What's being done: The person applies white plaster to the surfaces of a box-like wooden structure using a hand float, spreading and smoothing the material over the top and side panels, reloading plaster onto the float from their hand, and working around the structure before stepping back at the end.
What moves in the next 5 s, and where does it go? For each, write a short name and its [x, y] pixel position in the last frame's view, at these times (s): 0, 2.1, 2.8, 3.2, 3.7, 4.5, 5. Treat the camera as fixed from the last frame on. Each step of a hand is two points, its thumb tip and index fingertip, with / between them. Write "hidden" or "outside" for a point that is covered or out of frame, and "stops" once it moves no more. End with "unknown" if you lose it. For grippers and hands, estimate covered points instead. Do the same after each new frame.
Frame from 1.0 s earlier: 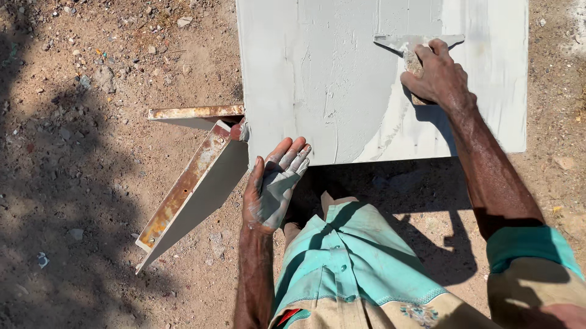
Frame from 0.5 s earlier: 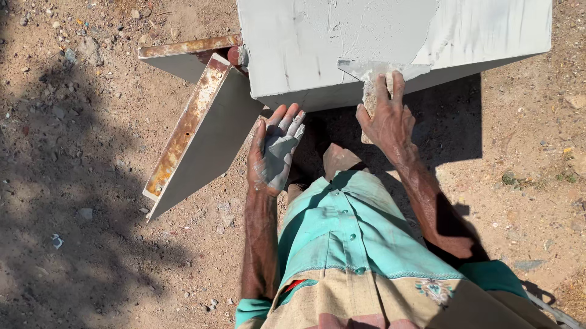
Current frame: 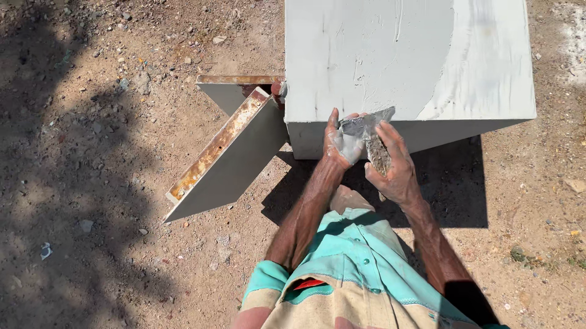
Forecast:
T-shaped metal plaster scraper: [372, 135] outside [365, 141] [428, 136] [333, 146] [405, 135] [343, 180]
left hand: [331, 111]/[355, 113] [248, 153]/[273, 139] [277, 157]/[298, 147] [331, 118]/[371, 112] [282, 111]/[324, 87] [262, 108]/[313, 91] [324, 109]/[352, 106]
right hand: [368, 168]/[377, 130] outside [367, 150]/[376, 136] [462, 153]/[419, 136] [346, 180]/[337, 140] [420, 146]/[409, 141] [365, 169]/[326, 173]

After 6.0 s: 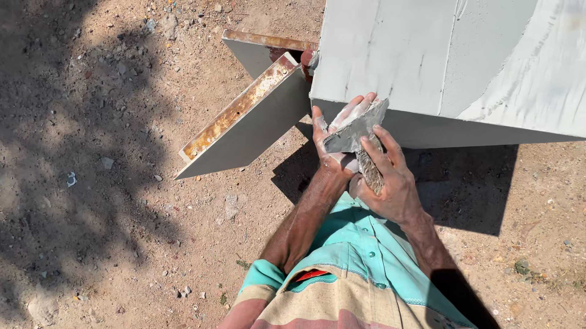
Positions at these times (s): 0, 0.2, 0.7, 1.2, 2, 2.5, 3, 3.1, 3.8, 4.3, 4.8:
T-shaped metal plaster scraper: [361, 140] [392, 136] [453, 123] outside outside [523, 39] [461, 134] [459, 136] [475, 115] outside outside
left hand: [314, 105]/[365, 93] [316, 88]/[366, 63] outside [350, 76]/[375, 76] [353, 99]/[378, 93] [358, 98]/[386, 93] [338, 130]/[366, 125] [342, 131]/[367, 127] [378, 33]/[438, 11] [314, 122]/[344, 110] [297, 144]/[324, 131]
right hand: [362, 181]/[367, 142] [390, 178]/[397, 135] [466, 140]/[465, 104] outside outside [507, 66]/[533, 37] [437, 156]/[467, 134] [438, 162]/[468, 137] [463, 161]/[475, 117] outside outside

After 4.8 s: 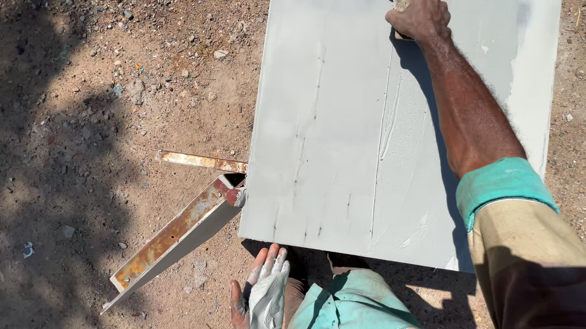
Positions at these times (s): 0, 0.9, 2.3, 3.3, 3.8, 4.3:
T-shaped metal plaster scraper: [401, 5] [412, 91] [355, 294] [423, 35] [408, 107] [395, 170]
left hand: [231, 279]/[264, 252] [234, 274]/[272, 247] [252, 253]/[306, 221] [215, 262]/[262, 232] [215, 290]/[256, 257] [206, 289]/[254, 255]
right hand: [389, 14]/outside [400, 94]/[414, 93] outside/[357, 295] [417, 48]/[423, 37] unknown

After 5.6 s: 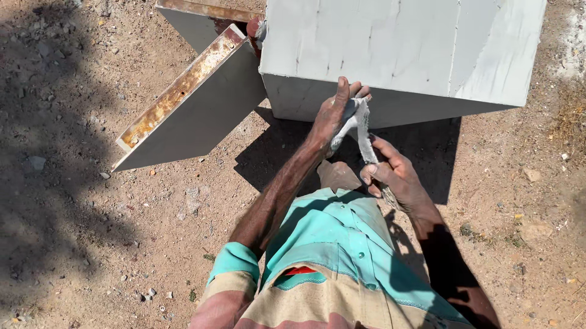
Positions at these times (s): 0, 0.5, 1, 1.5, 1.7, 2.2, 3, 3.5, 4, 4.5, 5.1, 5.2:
T-shaped metal plaster scraper: [367, 149] [409, 19] [394, 32] [381, 124] [378, 122] [420, 92] [403, 26] [372, 137] [408, 151] [367, 154] [391, 149] [374, 159]
left hand: [332, 76]/[354, 80] [280, 95]/[310, 89] [266, 134]/[292, 128] [281, 122]/[305, 117] [317, 99]/[344, 99] [279, 64]/[322, 40] [242, 141]/[271, 124] [253, 131]/[283, 114] [307, 124]/[350, 115] [261, 103]/[299, 79] [261, 117]/[310, 101] [266, 109]/[315, 102]
right hand: [373, 171]/[365, 142] [405, 42]/[419, 22] [391, 49]/[402, 37] [371, 146]/[390, 119] [368, 156]/[386, 122] [411, 121]/[422, 90] [389, 22]/[398, 16] [373, 141]/[382, 124] [415, 175]/[395, 150] [375, 178]/[372, 147] [410, 168]/[384, 152] [395, 173]/[368, 157]

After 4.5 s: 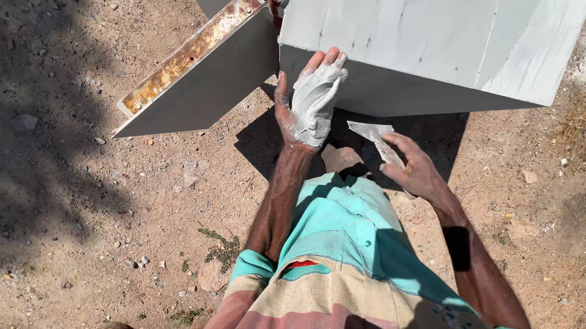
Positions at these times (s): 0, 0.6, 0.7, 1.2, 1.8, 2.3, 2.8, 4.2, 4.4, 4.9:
T-shaped metal plaster scraper: [380, 142] [407, 139] [387, 147] [371, 127] [350, 166] [399, 147] [437, 46] hidden hidden outside
left hand: [279, 77]/[320, 55] [277, 93]/[330, 80] [282, 84]/[334, 82] [280, 69]/[335, 73] [344, 90]/[374, 79] [342, 22]/[395, 45] outside [359, 60]/[378, 57] [365, 56]/[383, 55] [385, 51]/[405, 48]
right hand: [386, 167]/[386, 134] [424, 160]/[398, 141] [408, 164]/[381, 145] [381, 141]/[367, 121] [383, 160]/[344, 164] [434, 158]/[390, 151] [417, 99]/[444, 45] unknown

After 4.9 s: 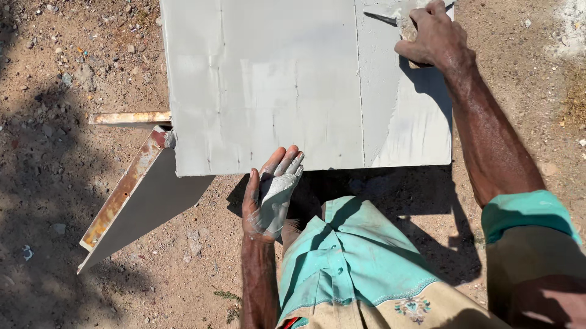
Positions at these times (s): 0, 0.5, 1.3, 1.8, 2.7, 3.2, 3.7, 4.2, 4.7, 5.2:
T-shaped metal plaster scraper: [408, 20] [389, 150] [338, 196] [360, 161] outside outside outside outside [457, 40] [384, 197]
left hand: [252, 173]/[283, 151] [243, 213]/[273, 193] [284, 150]/[320, 127] [253, 50]/[346, 30] [268, 157]/[295, 142] [258, 150]/[286, 135] [258, 149]/[285, 133] [270, 144]/[298, 131] [284, 107]/[318, 90] [377, 120]/[423, 110]
right hand: [404, 49]/[416, 12] [373, 176]/[395, 149] [339, 233]/[340, 199] [373, 181]/[367, 138] outside outside outside outside [447, 73]/[466, 42] [419, 196]/[379, 193]

